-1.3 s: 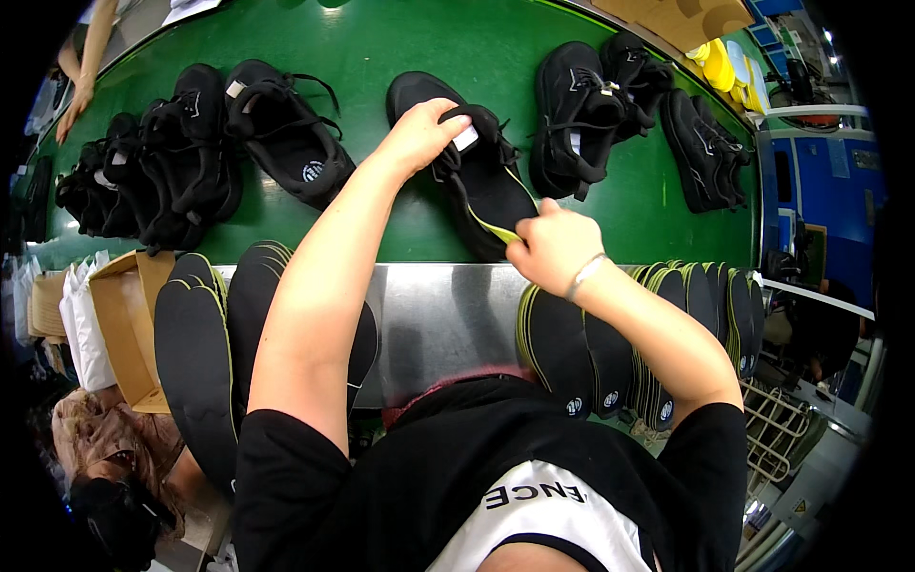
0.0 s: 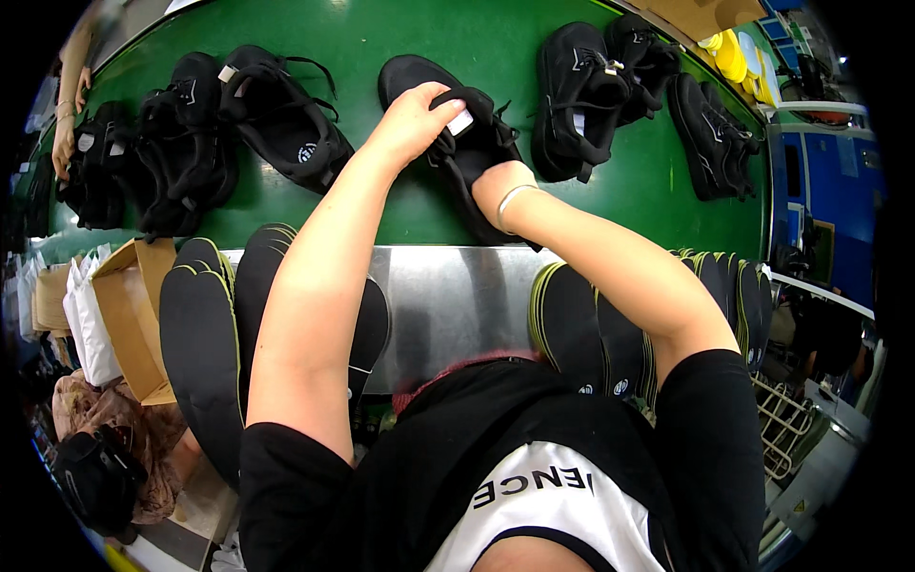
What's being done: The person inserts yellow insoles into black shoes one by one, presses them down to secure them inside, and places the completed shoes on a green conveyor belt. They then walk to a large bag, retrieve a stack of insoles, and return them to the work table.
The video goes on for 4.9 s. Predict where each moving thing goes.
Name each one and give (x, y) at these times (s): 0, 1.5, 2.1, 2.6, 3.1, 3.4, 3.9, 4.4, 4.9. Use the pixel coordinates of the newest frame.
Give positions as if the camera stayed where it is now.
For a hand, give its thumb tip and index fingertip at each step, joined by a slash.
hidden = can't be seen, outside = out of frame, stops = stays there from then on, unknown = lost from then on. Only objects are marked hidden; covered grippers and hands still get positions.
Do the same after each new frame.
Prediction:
black shoe: (450, 143) (319, 109) (329, 106) stops
black shoe: (575, 100) (542, 59) (505, 145) (511, 149) (504, 152) (498, 152) (456, 150) (446, 146) (447, 147)
black shoe: (640, 69) (613, 51) (592, 139) (574, 150) stops
black and yellow insole: (475, 164) hidden (330, 143) stops
black and yellow insole: (572, 329) (572, 329) (572, 329) (549, 319) (555, 321) (591, 309) (528, 220) (499, 204) (483, 179)
left hand: (459, 108)/(452, 97) (360, 92)/(340, 60) (506, 181)/(463, 131) (484, 171)/(485, 132) (545, 133)/(532, 98) (521, 152)/(528, 118) (483, 104)/(460, 99) (477, 116)/(454, 103) (453, 112)/(453, 104)
right hand: (493, 211)/(494, 205) (557, 118)/(577, 83) (553, 235)/(536, 197) (526, 375)/(555, 340) (540, 371)/(570, 348) (598, 354)/(608, 343) (516, 220)/(519, 209) (506, 265)/(534, 228) (502, 222)/(508, 217)

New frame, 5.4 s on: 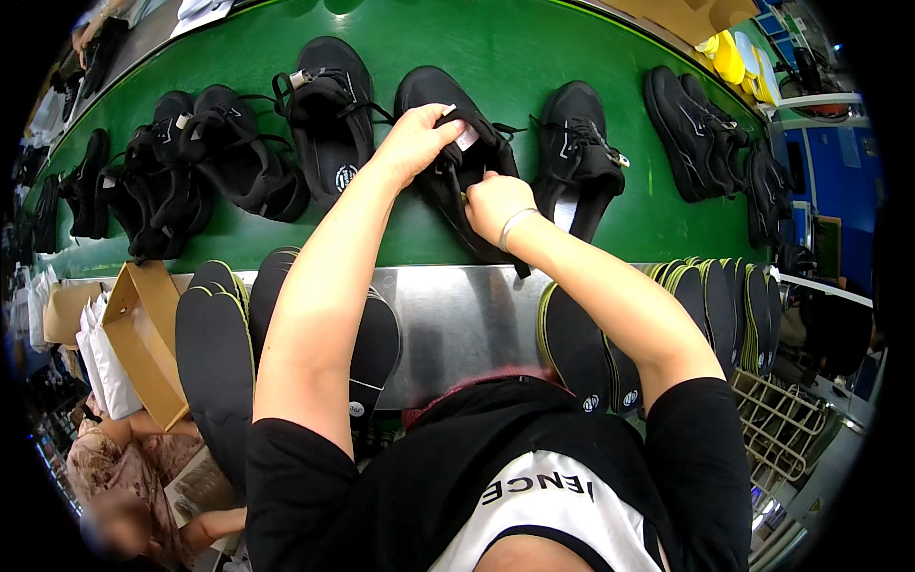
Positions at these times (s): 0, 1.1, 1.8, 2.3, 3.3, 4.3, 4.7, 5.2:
black shoe: (457, 160) (457, 159) (440, 155) (382, 127) stops
black shoe: (578, 157) (578, 157) (578, 157) (559, 169) (546, 169) (515, 162) stops
black and yellow insole: (473, 174) (473, 174) (456, 187) hidden hidden (396, 162) stops
black and yellow insole: (623, 372) (623, 372) (623, 372) (630, 327) (650, 313) (572, 222) (569, 212) (550, 192)
left hand: (467, 122)/(469, 120) (455, 120)/(450, 112) (423, 111)/(432, 91) (543, 177)/(536, 109) (562, 176)/(580, 126) (540, 125)/(535, 132) (535, 118)/(513, 140) (535, 118)/(520, 142)
right hand: (479, 204)/(479, 204) (485, 227)/(486, 221) (518, 284)/(518, 244) (602, 365)/(629, 339) (646, 322)/(631, 325) (553, 206)/(554, 204) (580, 267)/(598, 231) (556, 215)/(559, 214)

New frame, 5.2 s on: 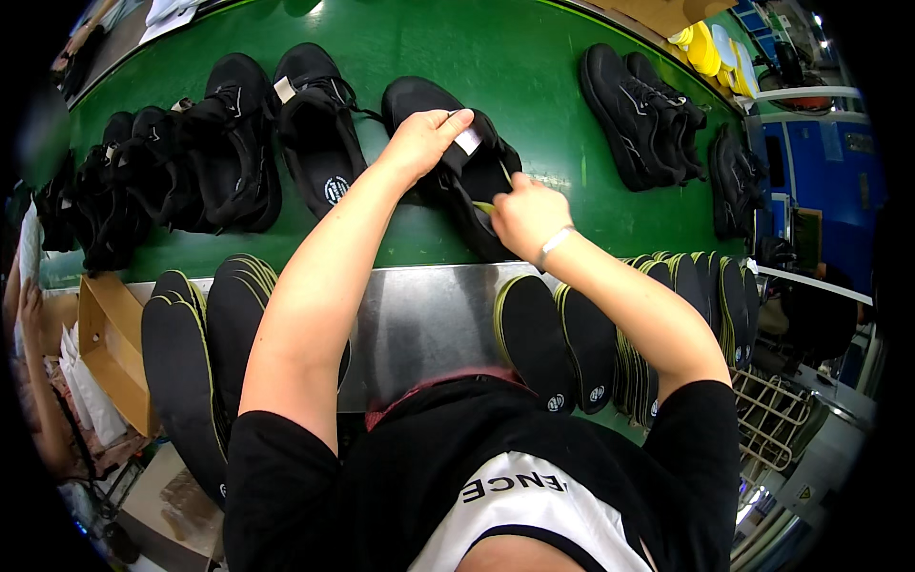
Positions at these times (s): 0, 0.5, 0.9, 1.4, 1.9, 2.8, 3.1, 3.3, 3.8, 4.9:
black shoe: (452, 162) (454, 163) (459, 166) (460, 167) (455, 166) (460, 168) (483, 192) (459, 181) stops
black and yellow insole: (489, 193) (476, 182) (478, 198) (478, 180) (479, 194) (480, 198) (505, 225) (535, 241) stops
stack of black and yellow insoles: (535, 343) (535, 343) (535, 343) (535, 343) (535, 343) (535, 343) (535, 343) (535, 343) (555, 342) (672, 318)
stack of black and yellow insoles: (588, 347) (588, 347) (588, 347) (588, 347) (588, 347) (588, 347) (588, 347) (599, 336) (579, 324) (693, 360)
black and yellow insole: hidden hidden hidden hidden hidden hidden hidden hidden (581, 357) (685, 324)
black and yellow insole: hidden hidden hidden hidden hidden hidden hidden hidden (588, 326) (699, 360)
left hand: (473, 113)/(460, 140) (467, 115)/(457, 136) (465, 119)/(457, 137) (466, 118)/(459, 135) (462, 117)/(454, 135) (460, 113)/(444, 128) (499, 145)/(469, 97) (539, 294)/(509, 261) (533, 330)/(511, 328) (658, 293)/(647, 272)
right hand: (500, 217)/(505, 214) (487, 208)/(489, 201) (487, 224)/(490, 220) (487, 221)/(488, 216) (499, 254)/(498, 241) (461, 200)/(448, 196) (621, 314)/(610, 300) (606, 381)/(617, 363) (575, 372)/(605, 357) (684, 384)/(696, 377)

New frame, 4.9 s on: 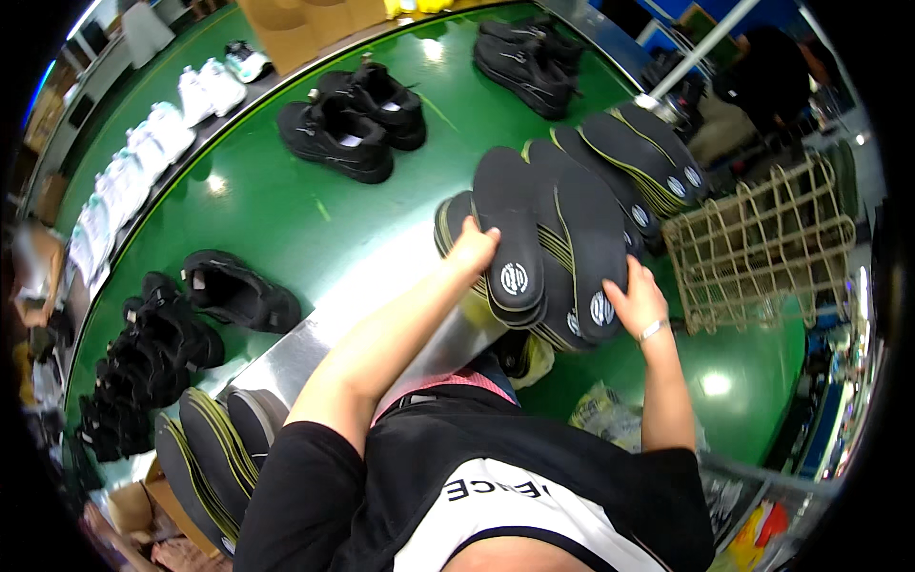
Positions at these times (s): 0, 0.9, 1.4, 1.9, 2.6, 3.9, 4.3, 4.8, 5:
black shoe: (240, 292) (240, 292) (184, 275) (180, 300) stops
black shoe: (335, 140) (327, 141) (329, 145) (311, 273) (326, 334) (333, 330) (334, 328) (320, 350) (318, 351)
black shoe: (379, 103) (357, 92) (352, 95) (333, 202) (381, 281) (385, 289) stops
stack of black and yellow insoles: (592, 250) hidden hidden hidden (572, 252) stops
black and yellow insole: (593, 246) hidden hidden hidden (574, 250) stops
left hand: (497, 224)/(482, 213) (298, 326)/(250, 349) (239, 284)/(199, 308) (308, 275)/(290, 281) (349, 337)/(299, 309) (307, 287)/(307, 282) (306, 288)/(305, 283) (279, 336)/(275, 326) (281, 341)/(273, 328)
right hand: (611, 283)/(630, 261) (390, 161)/(384, 138) (394, 157)/(389, 133) (357, 280)/(369, 256) (414, 362)/(402, 327) (311, 297)/(321, 297) (314, 296)/(324, 296) (471, 234)/(502, 200) (480, 241)/(528, 206)

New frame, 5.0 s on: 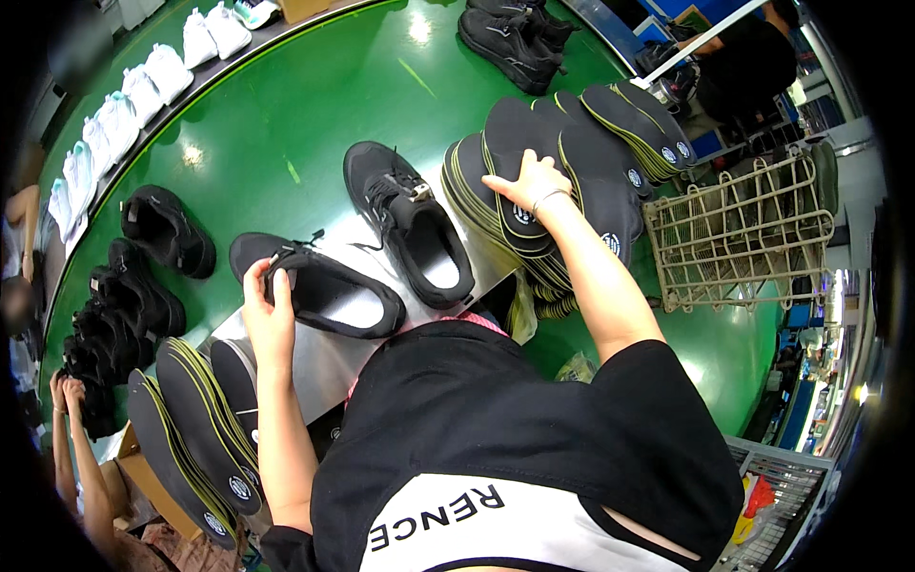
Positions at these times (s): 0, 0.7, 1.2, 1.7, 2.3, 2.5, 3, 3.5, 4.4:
black shoe: (319, 286) (308, 297) (299, 306) (311, 290) (299, 287) (300, 291) (302, 291) (308, 287) (314, 287)
black and yellow insole: (518, 169) (324, 278) (384, 284) (377, 301) (343, 302) (341, 306) (327, 285) (330, 281) (347, 302)
left hand: (280, 271)/(271, 259) (276, 261)/(284, 237) (310, 292)/(243, 261) (289, 264)/(280, 261) (278, 263)/(273, 261) (279, 262)/(272, 259) (283, 261)/(273, 258) (281, 261)/(271, 258) (370, 439)/(366, 432)
right hand: (490, 183)/(535, 156) (374, 340)/(364, 313) (425, 294)/(426, 278) (404, 296)/(412, 284) (371, 339)/(371, 291) (391, 321)/(399, 295) (352, 305)/(356, 297) (368, 302)/(364, 295) (473, 358)/(471, 355)

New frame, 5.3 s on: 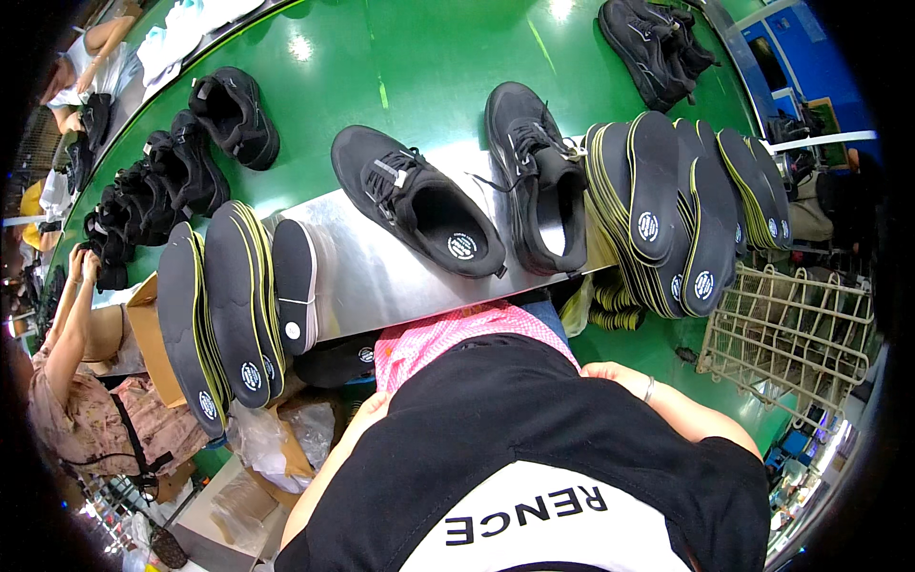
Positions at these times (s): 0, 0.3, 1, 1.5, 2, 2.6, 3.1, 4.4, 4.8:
black shoe: (419, 202) (419, 202) (416, 204) (371, 206) (363, 192) stops
black shoe: (536, 177) (536, 177) (539, 176) (534, 174) (516, 171) (521, 208) (501, 175) (483, 170) (483, 170)
black and yellow insole: (446, 229) (446, 229) (444, 231) (370, 243) (369, 244) (369, 244) (369, 244) hidden hidden
black and yellow insole: (712, 232) (712, 232) (712, 232) (712, 232) (701, 227) (538, 207) (632, 213) (547, 208) (525, 190)
left hand: (388, 399)/(399, 402) (368, 410)/(381, 411) (416, 216)/(382, 175) (336, 206)/(316, 171) (521, 260)/(529, 241) (541, 178)/(529, 159) (532, 191)/(512, 130) (486, 131)/(484, 130) (487, 130)/(482, 130)
right hand: (576, 383)/(581, 389) (585, 363)/(589, 372) (555, 279)/(566, 250) (588, 251)/(599, 220) (690, 212)/(718, 195) (561, 263)/(560, 235) (637, 218)/(630, 231) (583, 255)/(600, 246) (535, 213)/(547, 211)

